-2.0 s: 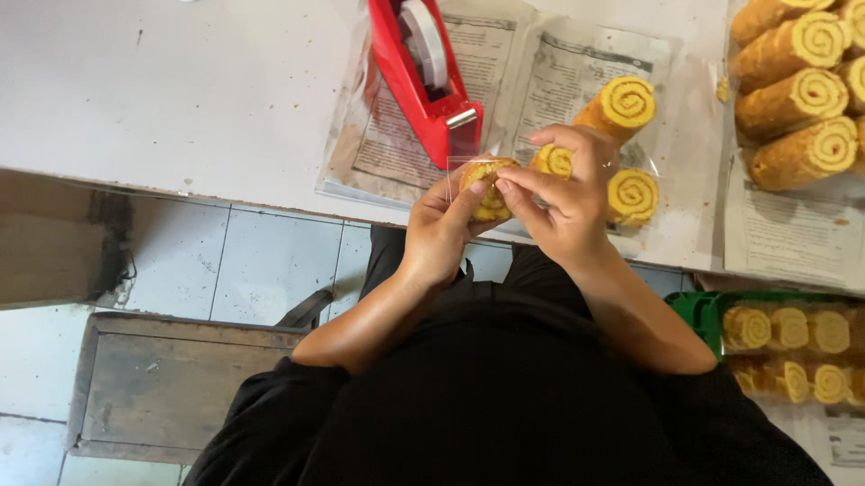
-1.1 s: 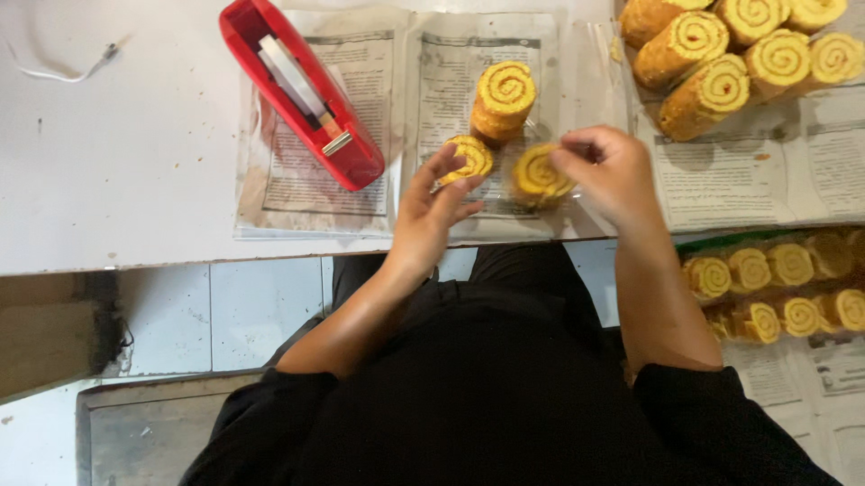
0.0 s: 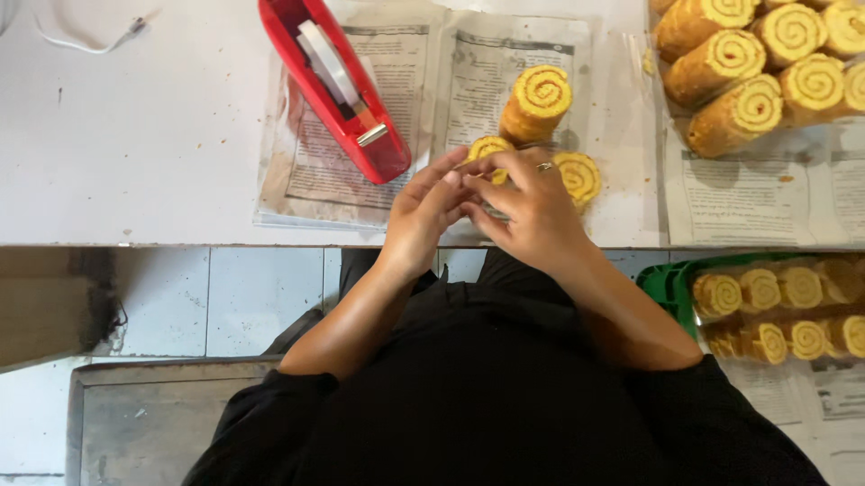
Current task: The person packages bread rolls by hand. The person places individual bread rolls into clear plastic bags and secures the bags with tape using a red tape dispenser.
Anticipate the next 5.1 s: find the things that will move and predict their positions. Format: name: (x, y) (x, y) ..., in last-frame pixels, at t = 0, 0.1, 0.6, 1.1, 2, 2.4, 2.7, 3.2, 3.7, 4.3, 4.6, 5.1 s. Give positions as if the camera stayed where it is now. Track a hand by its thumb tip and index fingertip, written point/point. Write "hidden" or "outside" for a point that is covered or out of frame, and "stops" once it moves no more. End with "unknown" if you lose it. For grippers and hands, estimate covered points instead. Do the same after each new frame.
yellow swirl roll slice: (488, 154) (488, 154) (488, 154) (488, 154) (468, 164) (476, 140) (445, 194) (447, 204) (440, 207) (442, 200) (444, 202) (404, 202)
clear plastic bag: (466, 189) (452, 201) (416, 201) (400, 184) (407, 194) (408, 189) (417, 190) (430, 209) (424, 204) (433, 200) (431, 202) (387, 203)
left hand: (448, 177)/(465, 151) (434, 183)/(437, 150) (409, 198)/(420, 177) (400, 179)/(421, 154) (397, 189)/(414, 174) (390, 183)/(419, 167) (397, 177)/(430, 161) (405, 183)/(434, 162) (427, 192)/(440, 168) (432, 209)/(432, 152) (433, 213)/(435, 155) (389, 204)/(390, 162)
right hand: (470, 195)/(468, 184) (476, 189)/(471, 176) (460, 213)/(430, 166) (461, 166)/(453, 154) (447, 196)/(471, 151) (450, 169)/(480, 145) (441, 223)/(436, 159) (451, 158)/(454, 130) (465, 205)/(441, 203) (459, 214)/(465, 213) (452, 207)/(472, 210) (414, 191)/(444, 163)

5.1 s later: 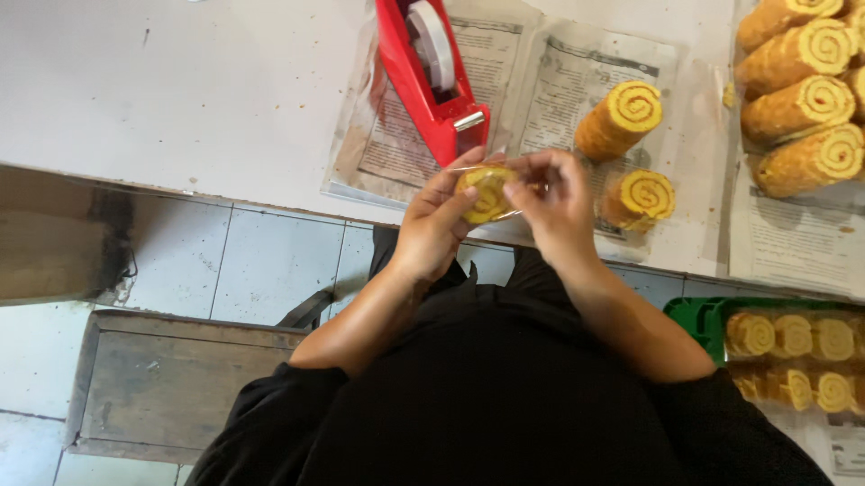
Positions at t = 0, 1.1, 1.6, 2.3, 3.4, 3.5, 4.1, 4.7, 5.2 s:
yellow swirl roll slice: (487, 193) (461, 191) (518, 201) (630, 185) (649, 183) stops
yellow swirl roll slice: (536, 175) (536, 175) (536, 175) (536, 175) (536, 175) (536, 175) (522, 175) (520, 179) (536, 204)
clear plastic bag: (489, 189) (462, 188) (518, 197) (633, 186) (649, 187) stops
clear plastic bag: hidden hidden hidden hidden (709, 169) (629, 181) (479, 170) (483, 182) (530, 203)
left hand: (476, 192)/(481, 151) (447, 191)/(450, 145) (512, 199)/(519, 158) (619, 181)/(615, 147) (608, 166)/(608, 150) (587, 157)/(596, 142) (464, 174)/(457, 121) (465, 176)/(480, 130) (500, 195)/(515, 157)
right hand: (504, 183)/(538, 160) (516, 133)/(522, 142) (526, 188)/(527, 178) (659, 190)/(674, 168) (706, 158)/(712, 152) (654, 180)/(660, 172) (506, 200)/(530, 144) (508, 199)/(534, 135) (578, 142)/(581, 116)

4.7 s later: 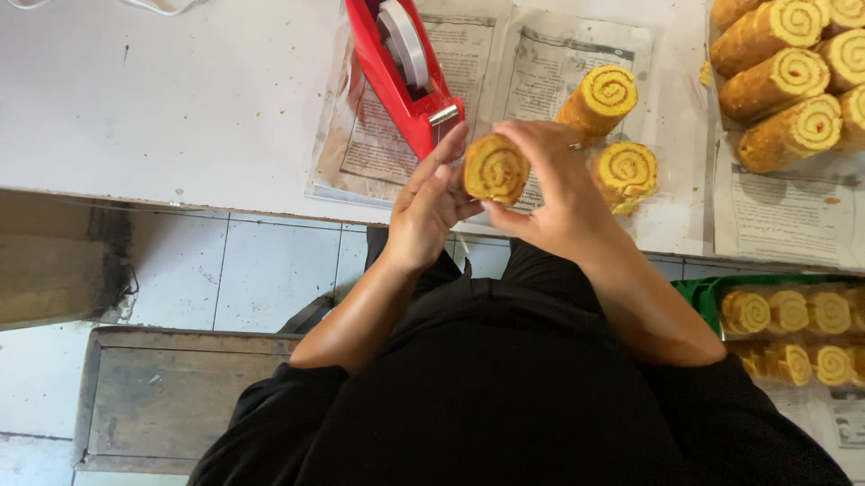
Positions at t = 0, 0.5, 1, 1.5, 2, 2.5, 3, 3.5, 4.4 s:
yellow swirl roll slice: (496, 170) (516, 194) (517, 194) (509, 188) (496, 174) (502, 184) (489, 184) (434, 173) (441, 181)
clear plastic bag: (462, 175) (511, 194) (517, 197) (520, 192) (490, 170) (508, 179) (493, 181) (436, 174) (443, 178)
left hand: (443, 171)/(456, 125) (480, 188)/(493, 149) (487, 189)/(504, 161) (499, 193)/(502, 158) (492, 186)/(487, 143) (497, 197)/(497, 155) (488, 201)/(481, 164) (418, 175)/(425, 168) (428, 180)/(429, 169)
right hand: (487, 191)/(506, 125) (552, 130)/(555, 104) (544, 198)/(527, 183) (547, 194)/(546, 188) (533, 230)/(528, 227) (522, 184)/(530, 184) (499, 178)/(537, 171) (457, 97)/(462, 90) (470, 137)/(479, 141)

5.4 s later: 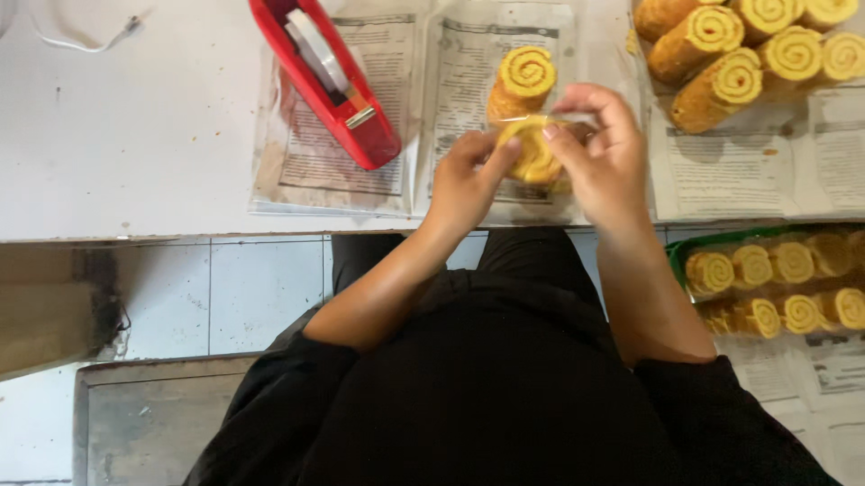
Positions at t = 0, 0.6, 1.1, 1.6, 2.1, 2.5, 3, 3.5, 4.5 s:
yellow swirl roll slice: (532, 150) (556, 140) (757, 134) (839, 131) stops
wrapped yellow swirl roll slices: hidden (541, 180) (714, 168) (796, 154) (784, 145) stops
tall stack of yellow swirl roll slices: (522, 82) (522, 82) (522, 82) (522, 82) (522, 82) (514, 98) (512, 110) stops
clear plastic bag: (534, 146) (555, 144) (754, 137) (836, 133) stops
clear plastic bag: hidden hidden hidden hidden hidden hidden (595, 133) (487, 160) (482, 173)
left hand: (522, 146)/(516, 151) (554, 159)/(517, 129) (737, 163)/(715, 113) (815, 145)/(779, 122) (549, 143)/(558, 119) (485, 140)/(480, 94) (466, 161)/(460, 117) (476, 137)/(486, 114) (434, 132)/(432, 119)
right hand: (542, 125)/(561, 96) (576, 159)/(592, 135) (776, 161)/(800, 132) outside (593, 152)/(606, 128) (525, 139)/(536, 91) (595, 137)/(597, 138) (488, 163)/(499, 144) (514, 131)/(539, 76)

